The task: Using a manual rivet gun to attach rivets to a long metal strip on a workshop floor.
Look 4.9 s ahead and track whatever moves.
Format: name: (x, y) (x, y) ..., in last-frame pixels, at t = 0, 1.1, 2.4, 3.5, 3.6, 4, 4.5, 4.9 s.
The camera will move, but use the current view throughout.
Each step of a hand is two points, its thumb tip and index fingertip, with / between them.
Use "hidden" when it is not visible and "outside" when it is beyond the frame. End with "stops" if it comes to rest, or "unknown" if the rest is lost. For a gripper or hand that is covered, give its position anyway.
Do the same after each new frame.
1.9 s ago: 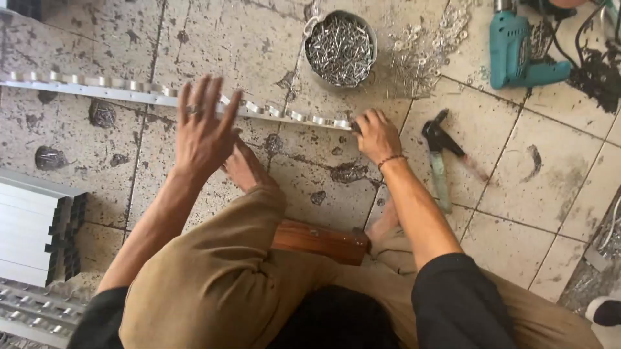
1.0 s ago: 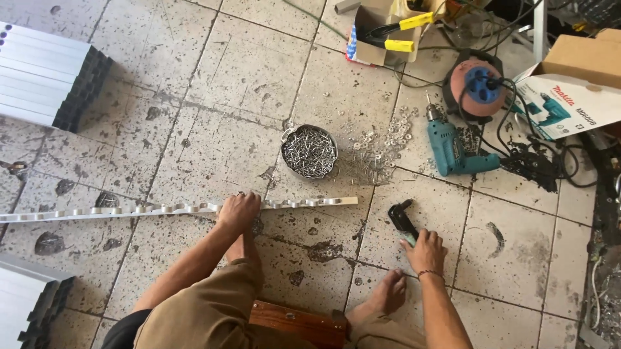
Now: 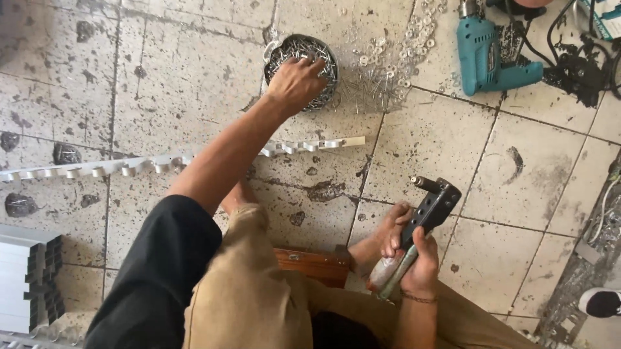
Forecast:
black hand rivet gun with green handle: (420, 225) (383, 191) (409, 154) (322, 157) (318, 155) (317, 155) (330, 155) (320, 161)
long metal strip with wavy loops: (160, 164) (160, 164) (160, 164) (196, 151) stops
left hand: (310, 85)/(314, 83) (308, 102)/(313, 77) (377, 70)/(375, 59) (307, 146)/(307, 141) (302, 141)/(307, 141) (318, 121)/(330, 138) (314, 125)/(322, 138) (309, 126)/(316, 140)
right hand: (421, 230)/(400, 220) (388, 202)/(357, 188) (375, 170)/(382, 149) (297, 158)/(329, 148) (298, 156)/(324, 145) (304, 172)/(325, 153) (332, 186)/(350, 191) (321, 193)/(328, 200)

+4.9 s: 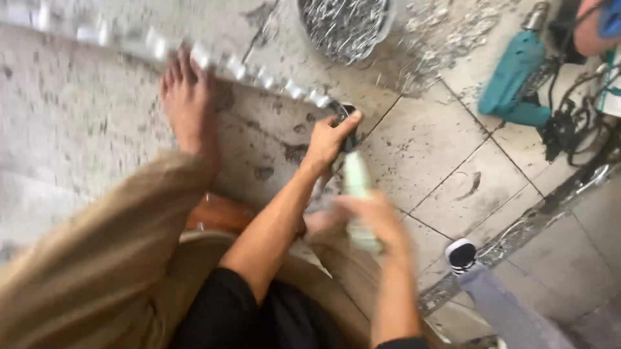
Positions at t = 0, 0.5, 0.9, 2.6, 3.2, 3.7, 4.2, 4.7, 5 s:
black hand rivet gun with green handle: (353, 163) (359, 155) (351, 154) (450, 343) (417, 176) (408, 179) (411, 195) (353, 160) (350, 155)
long metal strip with wavy loops: (165, 48) (165, 48) (165, 48) (165, 48) (165, 48) (165, 48) (165, 48) (193, 49) (192, 54)
left hand: (362, 118)/(351, 126) (368, 115)/(354, 121) (373, 112)/(353, 120) (372, 34)/(374, 38) (405, 89)/(401, 85) (408, 100)/(404, 99) (437, 125)/(420, 124) (333, 122)/(321, 102) (339, 122)/(332, 96)
right hand: (339, 197)/(338, 203) (366, 197)/(372, 171) (326, 172)/(365, 184) outside (425, 181)/(389, 175) (415, 180)/(377, 182) (375, 218)/(400, 194) (336, 167)/(346, 164) (333, 163)/(355, 152)

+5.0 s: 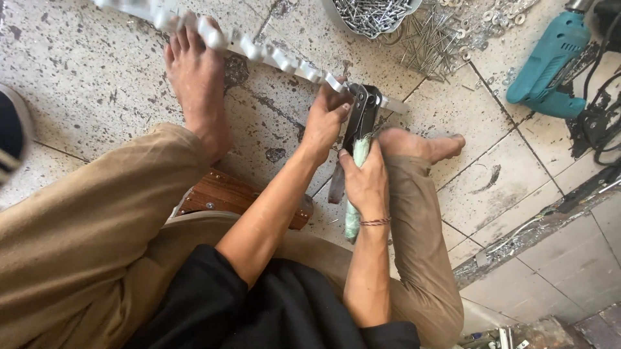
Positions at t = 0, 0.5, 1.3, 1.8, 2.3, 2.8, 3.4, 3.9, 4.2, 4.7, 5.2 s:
black hand rivet gun with green handle: (359, 143) (356, 143) (348, 140) (348, 139) (356, 138) (345, 142) (376, 145) (479, 280) (478, 329) (483, 322) (481, 230)
long metal strip with wavy loops: (194, 24) (196, 32) (176, 23) stops
left hand: (349, 107)/(343, 78) (350, 110)/(338, 85) (384, 101)/(368, 112) (381, 98)/(368, 114) (399, 81)/(379, 107) (372, 84)/(364, 103) (414, 77)/(408, 116) outside outside (395, 9)/(403, 12) (582, 148)/(579, 103)
right hand: (339, 152)/(364, 141) (340, 147)/(368, 138) (318, 159)/(331, 156) (326, 159)/(338, 163) (320, 155)/(337, 150) (321, 174)/(318, 175) (331, 164)/(342, 163) (399, 254)/(414, 245) outside/(451, 313) (484, 342)/(452, 283) (488, 254)/(431, 215)

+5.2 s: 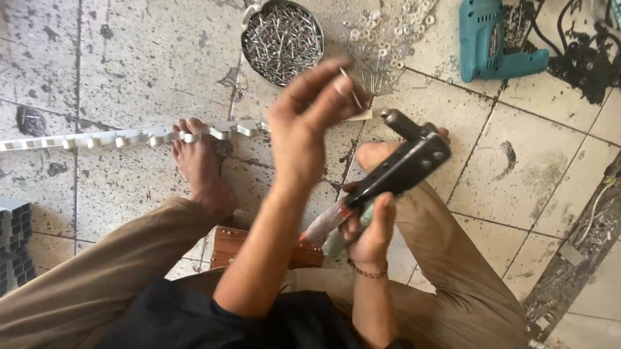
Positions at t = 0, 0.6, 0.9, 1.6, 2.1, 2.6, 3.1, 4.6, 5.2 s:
black hand rivet gun with green handle: (383, 182) (369, 181) (374, 177) (332, 181) (320, 163) (312, 160) (297, 153) (318, 159) (316, 161)
long metal strip with wavy loops: (175, 136) (175, 136) (175, 136) (174, 138) (184, 140) (194, 138) (180, 129) stops
small silver rivet: (350, 87) (350, 108) (376, 105) hidden hidden hidden hidden hidden hidden
left hand: (346, 88)/(344, 63) (342, 113)/(336, 91) (405, 139)/(380, 92) (271, 126)/(276, 116) (288, 122)/(290, 120) (288, 122)/(290, 122) (302, 142)/(281, 146) (314, 114)/(318, 130) (311, 113)/(320, 134)
right hand: (390, 199)/(345, 187) (371, 195)/(334, 187) (339, 200)/(340, 178) (319, 187)/(319, 167) (312, 165)/(318, 155) (304, 163)/(319, 147) (294, 178)/(311, 156) (312, 193)/(315, 194) (307, 200)/(311, 202)

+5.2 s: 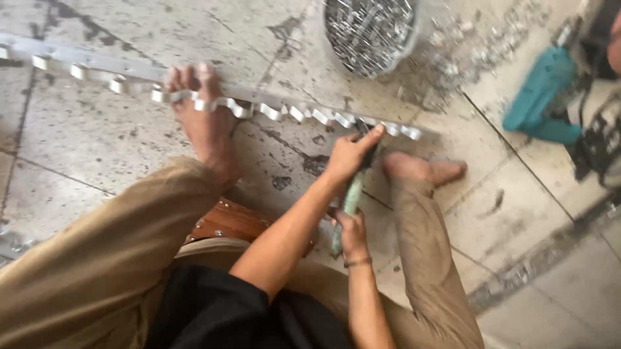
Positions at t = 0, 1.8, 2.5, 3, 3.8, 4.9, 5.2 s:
black hand rivet gun with green handle: (357, 176) (460, 332) (427, 246) (419, 246) (405, 243) (331, 162) (336, 152)
long metal strip with wavy loops: (204, 95) (204, 95) (204, 95) (204, 95) (204, 95) (222, 89) (225, 78)
small silver rivet: hidden hidden (436, 197) (416, 209) hidden hidden hidden
right hand: (331, 211)/(332, 212) outside/(454, 292) (420, 259)/(390, 244) (418, 255)/(387, 246) (378, 253)/(384, 252) (313, 160)/(347, 150) (325, 154)/(338, 150)

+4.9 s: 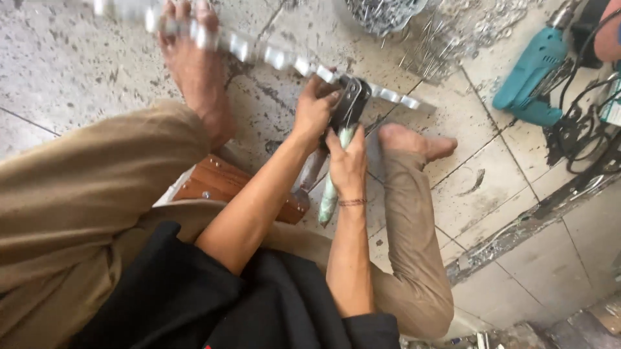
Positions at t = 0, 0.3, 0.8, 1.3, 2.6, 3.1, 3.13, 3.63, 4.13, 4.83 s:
black hand rivet gun with green handle: (341, 134) (346, 123) (341, 129) (342, 129) (348, 139) (359, 131) (360, 134) (426, 192) (462, 269) (438, 214)
long metal strip with wavy loops: (223, 42) (227, 29) (212, 36) stops
left hand: (339, 94)/(330, 68) (333, 93)/(334, 69) (365, 84)/(359, 100) (357, 90)/(357, 110) (361, 97)/(353, 110) (389, 86)/(377, 106) (390, 85)/(378, 102) (417, 76)/(403, 82) (407, 1)/outside (449, 36)/(451, 23)
right hand: (324, 128)/(356, 123) (335, 124)/(348, 122) (316, 146)/(343, 127) (321, 160)/(332, 165) (321, 179)/(330, 183) (328, 159)/(333, 160) (329, 159)/(333, 159) (368, 222)/(373, 215) (416, 267)/(411, 263) (421, 233)/(388, 205)

